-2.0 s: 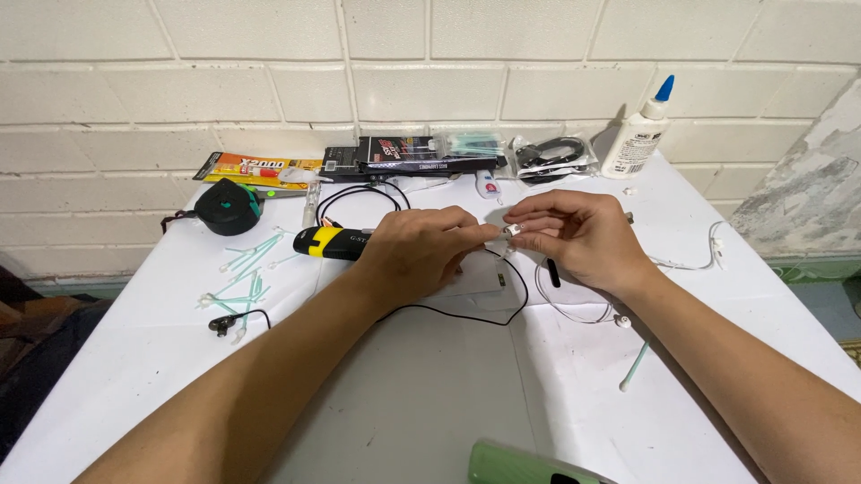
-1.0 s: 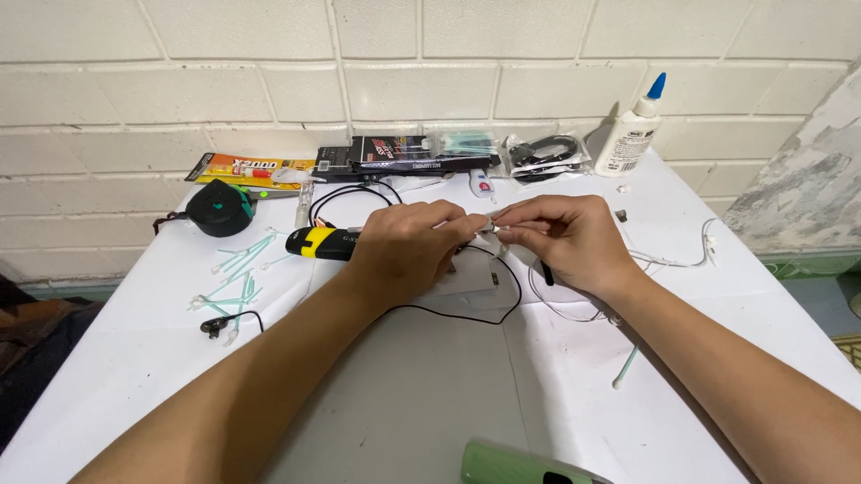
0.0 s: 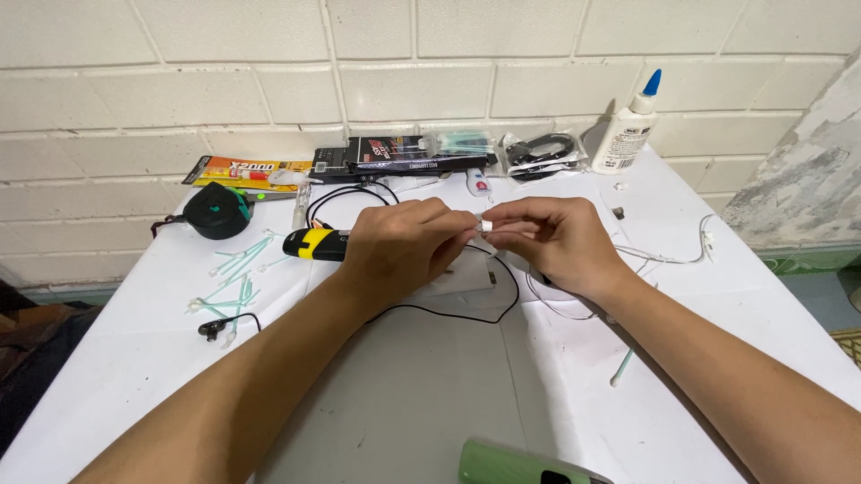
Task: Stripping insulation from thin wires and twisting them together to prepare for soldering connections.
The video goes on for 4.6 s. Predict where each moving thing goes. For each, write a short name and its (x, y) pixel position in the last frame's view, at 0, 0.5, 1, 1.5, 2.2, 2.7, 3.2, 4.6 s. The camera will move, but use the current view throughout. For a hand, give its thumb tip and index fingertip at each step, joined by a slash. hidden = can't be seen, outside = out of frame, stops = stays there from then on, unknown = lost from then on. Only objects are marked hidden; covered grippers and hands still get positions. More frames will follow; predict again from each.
white wired earphones: (486, 226) (488, 229) (488, 227) (487, 226) (487, 227) (485, 228) (487, 225) (500, 213)
right hand: (495, 243)/(488, 217) (495, 221)/(482, 229) (486, 259)/(475, 229) (493, 257)/(484, 222) (491, 241)/(482, 220) (489, 243)/(481, 209) (486, 240)/(481, 217) (508, 210)/(506, 191)

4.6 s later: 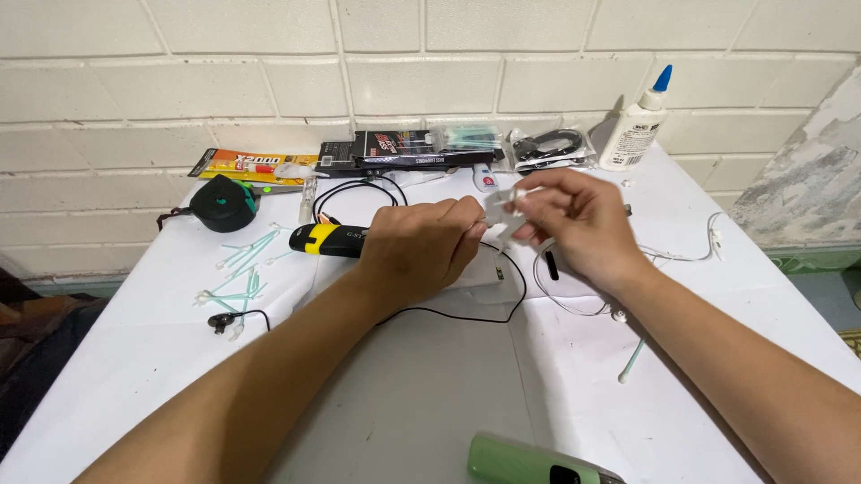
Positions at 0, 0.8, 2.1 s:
white wired earphones: (509, 208) (499, 213) (498, 233)
right hand: (516, 206)/(515, 186) (503, 231)/(502, 201) (500, 224)/(491, 218)

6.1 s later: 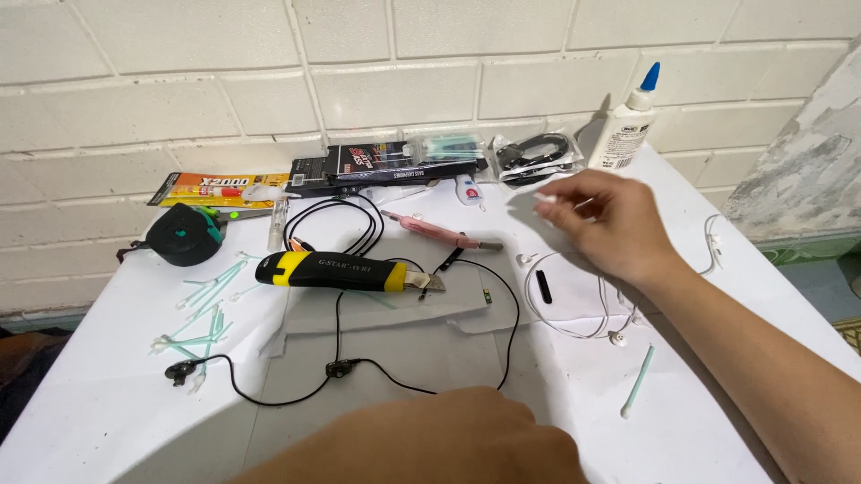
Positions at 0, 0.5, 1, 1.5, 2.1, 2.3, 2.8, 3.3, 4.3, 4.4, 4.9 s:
white wired earphones: (548, 199) (537, 241) (506, 225) (514, 226) (506, 225) (498, 224) (497, 218) (498, 217) (503, 222) stops
pink-handled precision tool: (439, 233) (455, 231) (473, 230) (494, 228) (482, 230) (479, 230) stops
left hand: outside (532, 283)/(525, 258) (485, 235)/(475, 239) (487, 228)/(486, 230) (484, 225)/(483, 237) (481, 224)/(481, 233) (485, 223)/(481, 228) stops
right hand: (539, 210)/(539, 195) (523, 260)/(518, 246) (497, 239)/(503, 221) (509, 242)/(510, 218) (498, 248)/(501, 211) (500, 243)/(502, 204) (505, 234)/(501, 200) (504, 230)/(499, 205) (503, 231)/(501, 213) stops

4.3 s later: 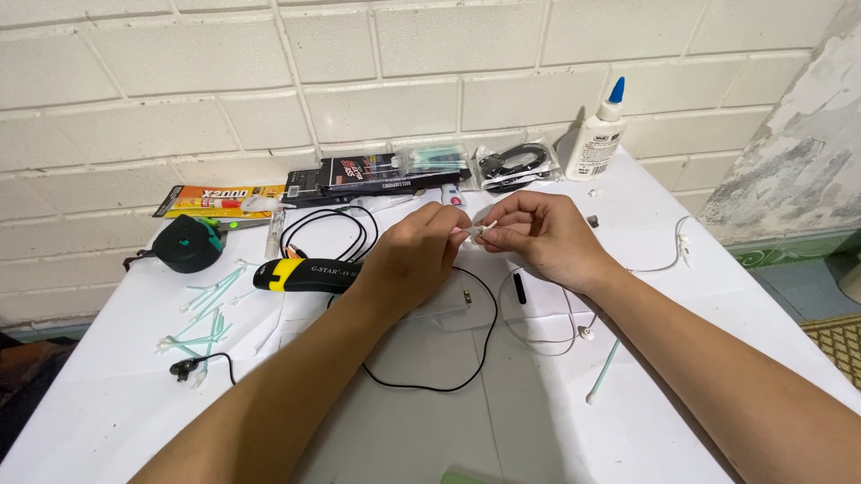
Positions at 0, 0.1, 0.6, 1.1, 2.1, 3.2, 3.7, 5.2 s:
left hand: (465, 227)/(462, 230) (465, 228)/(463, 231) (463, 227)/(462, 229) (467, 228)/(464, 234) (470, 229)/(462, 234) (468, 236)/(463, 240) (451, 213)/(450, 218) (433, 220)/(439, 224)

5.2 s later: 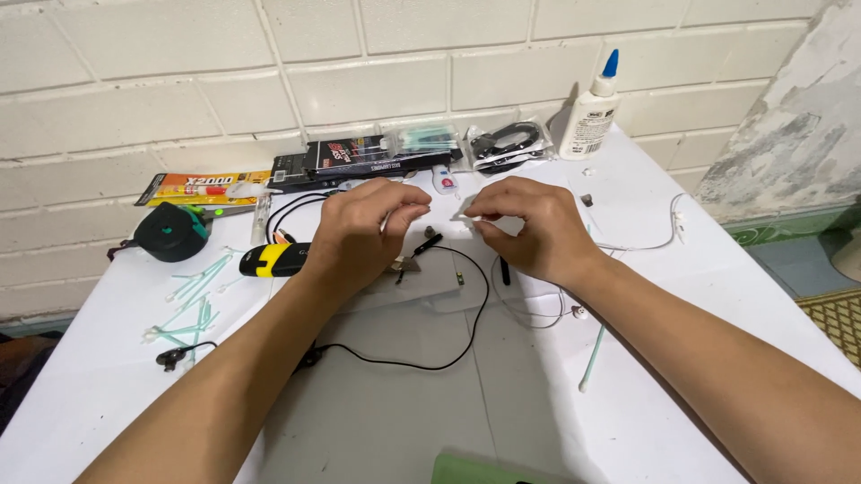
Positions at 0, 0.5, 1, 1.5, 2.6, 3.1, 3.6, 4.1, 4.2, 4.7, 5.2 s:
white wired earphones: (474, 218) (460, 215) (429, 228) (414, 232) (403, 233) stops
left hand: (423, 200)/(429, 204) (427, 209)/(439, 203) (440, 222)/(445, 218) (440, 224)/(443, 215) (441, 218)/(438, 214) stops
right hand: (480, 222)/(466, 210) (482, 217)/(469, 197) (475, 225)/(458, 198) (463, 232)/(445, 208) (466, 229)/(451, 199) (468, 225)/(455, 199) (462, 226)/(450, 206) (462, 224)/(453, 205) (467, 220)/(459, 199) (469, 220)/(461, 201) (461, 227)/(452, 211)

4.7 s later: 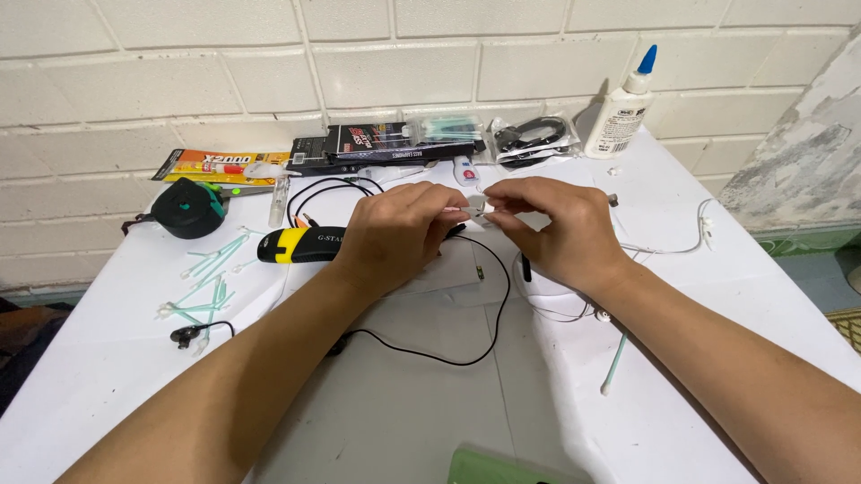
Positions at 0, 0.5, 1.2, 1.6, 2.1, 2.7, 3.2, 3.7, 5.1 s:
white wired earphones: (487, 210) (481, 215) (634, 271) (722, 261) (745, 265) (745, 265) (691, 286) (637, 170) (669, 119)
pink-handled precision tool: (455, 210) (455, 210) hidden hidden hidden hidden hidden (392, 206) (278, 234)
left hand: (466, 206)/(459, 208) (465, 207)/(460, 208) (427, 179)/(436, 170) (407, 202)/(401, 207) (407, 225)/(402, 221) (392, 219)/(404, 209) (380, 225)/(404, 211) (382, 220)/(398, 204) (405, 191)/(427, 189)
right hand: (496, 213)/(490, 193) (488, 219)/(481, 202) (559, 177)/(560, 156) (580, 153)/(579, 141) (645, 151)/(639, 128) (558, 271)/(549, 257) (547, 265)/(545, 257) (565, 156)/(562, 146) (578, 160)/(590, 158)

